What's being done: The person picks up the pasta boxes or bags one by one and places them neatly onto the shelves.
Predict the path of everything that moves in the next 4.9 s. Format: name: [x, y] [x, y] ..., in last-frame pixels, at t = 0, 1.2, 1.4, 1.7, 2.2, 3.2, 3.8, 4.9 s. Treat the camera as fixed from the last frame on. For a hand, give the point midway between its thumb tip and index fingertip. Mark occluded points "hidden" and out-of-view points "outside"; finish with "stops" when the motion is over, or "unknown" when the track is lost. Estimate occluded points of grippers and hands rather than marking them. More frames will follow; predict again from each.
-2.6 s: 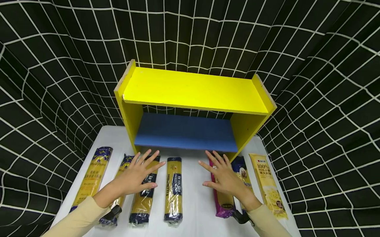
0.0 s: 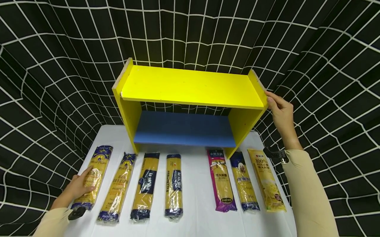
yellow spaghetti bag with blue ends: [93, 177] [96, 176] [97, 174] [98, 171] [95, 159] [81, 104] [105, 76] [133, 94]
left hand: [97, 176] [99, 174] [101, 174] [102, 171] [99, 158] [84, 103] [107, 75] [137, 90]

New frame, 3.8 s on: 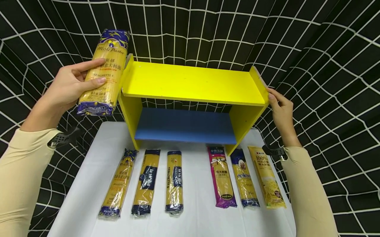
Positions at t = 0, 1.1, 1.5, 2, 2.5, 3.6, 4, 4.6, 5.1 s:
yellow spaghetti bag with blue ends: [105, 72] [134, 91] [132, 92] [133, 93] [133, 93] [135, 88] [134, 88] [135, 84] [134, 84]
left hand: [108, 71] [138, 87] [134, 88] [121, 92] [128, 109] [125, 102] [141, 123] [140, 112] [139, 137]

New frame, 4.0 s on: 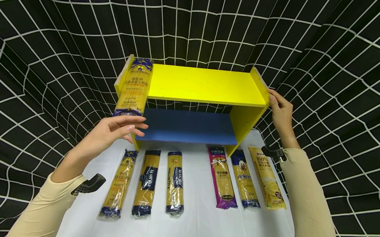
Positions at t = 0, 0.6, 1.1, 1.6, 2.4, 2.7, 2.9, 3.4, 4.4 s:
left hand: [142, 123] [142, 113] [140, 137] [126, 155] [125, 178] [126, 177] [129, 177] [129, 177] [133, 175]

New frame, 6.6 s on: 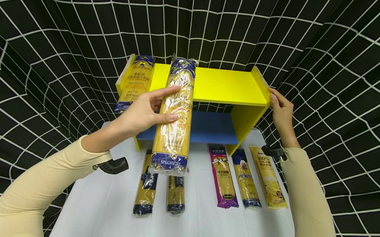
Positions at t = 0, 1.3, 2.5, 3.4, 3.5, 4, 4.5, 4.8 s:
yellow spaghetti bag with blue ends: [176, 112] [171, 88] [171, 96] [172, 96] [171, 95] [171, 95] [172, 93] [172, 91]
left hand: [182, 102] [178, 78] [178, 84] [170, 100] [170, 106] [175, 113] [177, 110] [178, 107]

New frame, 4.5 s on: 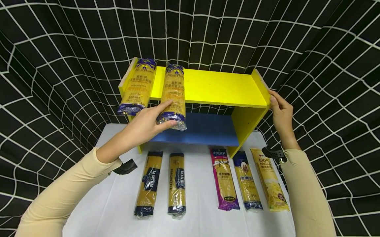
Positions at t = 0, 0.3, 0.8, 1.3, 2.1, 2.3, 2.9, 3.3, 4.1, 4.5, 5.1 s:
left hand: [178, 111] [179, 109] [179, 107] [179, 105] [179, 110] [186, 126] [185, 122] [184, 120] [184, 115] [178, 141] [155, 170]

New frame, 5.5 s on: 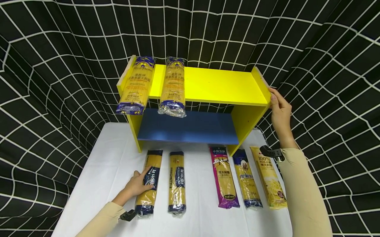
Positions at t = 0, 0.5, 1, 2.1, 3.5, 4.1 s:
La Sicilia spaghetti bag with navy label: [149, 182] [151, 182] [151, 181] [148, 180] [209, 151] [227, 133]
left hand: [155, 176] [157, 175] [158, 174] [155, 173] [216, 142] [234, 119]

